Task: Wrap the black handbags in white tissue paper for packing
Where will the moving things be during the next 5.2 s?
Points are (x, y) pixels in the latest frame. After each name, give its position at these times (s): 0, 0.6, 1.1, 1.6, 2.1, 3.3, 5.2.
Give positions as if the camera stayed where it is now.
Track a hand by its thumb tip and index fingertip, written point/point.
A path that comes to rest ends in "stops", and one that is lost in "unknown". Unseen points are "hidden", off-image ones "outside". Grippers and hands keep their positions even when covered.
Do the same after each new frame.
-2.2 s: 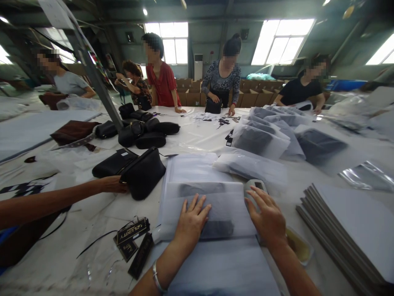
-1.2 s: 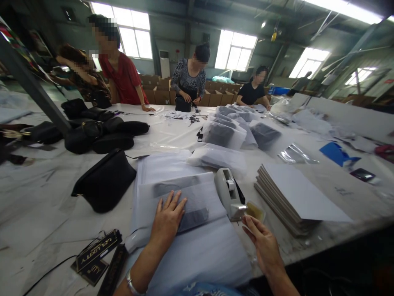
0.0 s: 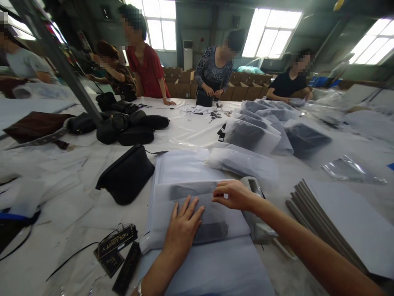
tissue-wrapped black handbag: (198, 212) (198, 211) (198, 212) (198, 212) (199, 212) (195, 214) (196, 202)
tissue-wrapped black handbag: (245, 164) (245, 164) (245, 164) (245, 164) (245, 164) (245, 164) (246, 145)
strip of clear tape: hidden hidden (261, 212) (270, 232) (273, 232) (181, 191) (185, 193)
left hand: (197, 219)/(204, 208) (196, 219)/(204, 208) (197, 219)/(204, 208) (198, 219)/(204, 208) (198, 218)/(203, 205) (177, 207)/(173, 188) (174, 206)/(176, 192)
right hand: (214, 201)/(216, 201) (235, 181)/(235, 176) (269, 222)/(265, 221) (277, 250)/(272, 245) (280, 249)/(277, 244) (182, 202)/(183, 187) (244, 150)/(243, 143)

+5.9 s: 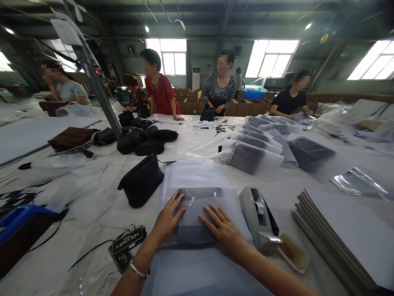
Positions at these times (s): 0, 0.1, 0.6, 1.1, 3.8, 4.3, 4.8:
tissue-wrapped black handbag: (198, 215) (196, 213) (201, 176) (250, 156) (245, 161) stops
black handbag with hang tag: (142, 180) (142, 180) (142, 180) (142, 180) (138, 183) (191, 201) (218, 215)
left hand: (183, 208)/(183, 195) (180, 205)/(180, 193) (184, 184)/(175, 170) (227, 162)/(223, 148) (132, 175)/(131, 177) (176, 227)/(170, 208) (154, 230)/(168, 209)
right hand: (218, 241)/(199, 218) (219, 234)/(200, 211) (216, 178)/(215, 169) (262, 162)/(262, 154) unknown

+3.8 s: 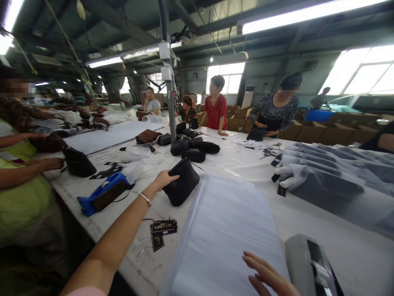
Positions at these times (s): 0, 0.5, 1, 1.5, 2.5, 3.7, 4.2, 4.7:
black handbag with hang tag: (182, 182) (226, 217) (254, 247) (236, 250) (236, 247) (238, 253) (237, 246) (236, 240)
white tissue paper sheet: (225, 238) (225, 238) (225, 238) (225, 238) (225, 238) (225, 238) (231, 213) (231, 207)
left hand: (180, 174)/(178, 175) (210, 232)/(206, 214) (191, 226)/(203, 214) (189, 228)/(187, 218) (226, 261)/(232, 237) (218, 265)/(227, 238) unknown

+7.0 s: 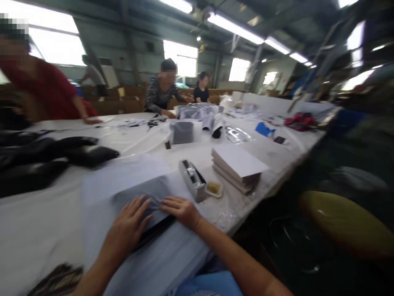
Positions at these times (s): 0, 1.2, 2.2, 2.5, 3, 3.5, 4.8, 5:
left hand: (149, 221)/(150, 205) (153, 240)/(154, 222) (139, 236)/(147, 232) (133, 238)/(143, 231) (130, 223)/(132, 225) (130, 219)/(138, 208) (137, 227)/(152, 208) (135, 229)/(152, 209)
right hand: (167, 212)/(159, 211) (176, 244)/(175, 247) (163, 223)/(157, 220) (172, 208)/(163, 213) (163, 203)/(165, 203) (160, 201)/(162, 200) unknown

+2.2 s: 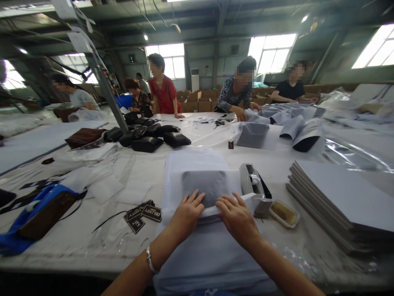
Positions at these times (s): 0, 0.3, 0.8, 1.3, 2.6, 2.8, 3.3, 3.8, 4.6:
strip of clear tape: hidden hidden hidden hidden hidden (265, 204) (262, 202) (213, 180) (220, 178)
left hand: (198, 211)/(203, 212) (194, 209)/(201, 209) (195, 197)/(195, 198) (196, 194)/(202, 188) (197, 203)/(211, 195) (195, 203)/(210, 195) (194, 203)/(210, 195) (197, 204)/(211, 195) (198, 203)/(211, 195)
right hand: (219, 213)/(215, 206) (229, 205)/(220, 204) (222, 195)/(222, 197) (219, 192)/(221, 193) unknown

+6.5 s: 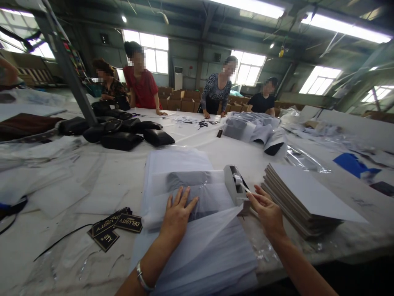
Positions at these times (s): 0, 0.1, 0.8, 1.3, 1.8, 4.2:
strip of clear tape: (246, 189) (247, 191) (250, 203) (198, 189) (174, 182) hidden
left hand: (183, 209)/(197, 198) (183, 208)/(197, 198) (184, 207)/(197, 196) (176, 198)/(177, 180) (175, 199)/(173, 179) (160, 143)/(161, 135)
right hand: (249, 195)/(248, 194) (252, 199)/(251, 198) (261, 212)/(256, 205) (203, 194)/(194, 194) (184, 186)/(171, 179) unknown

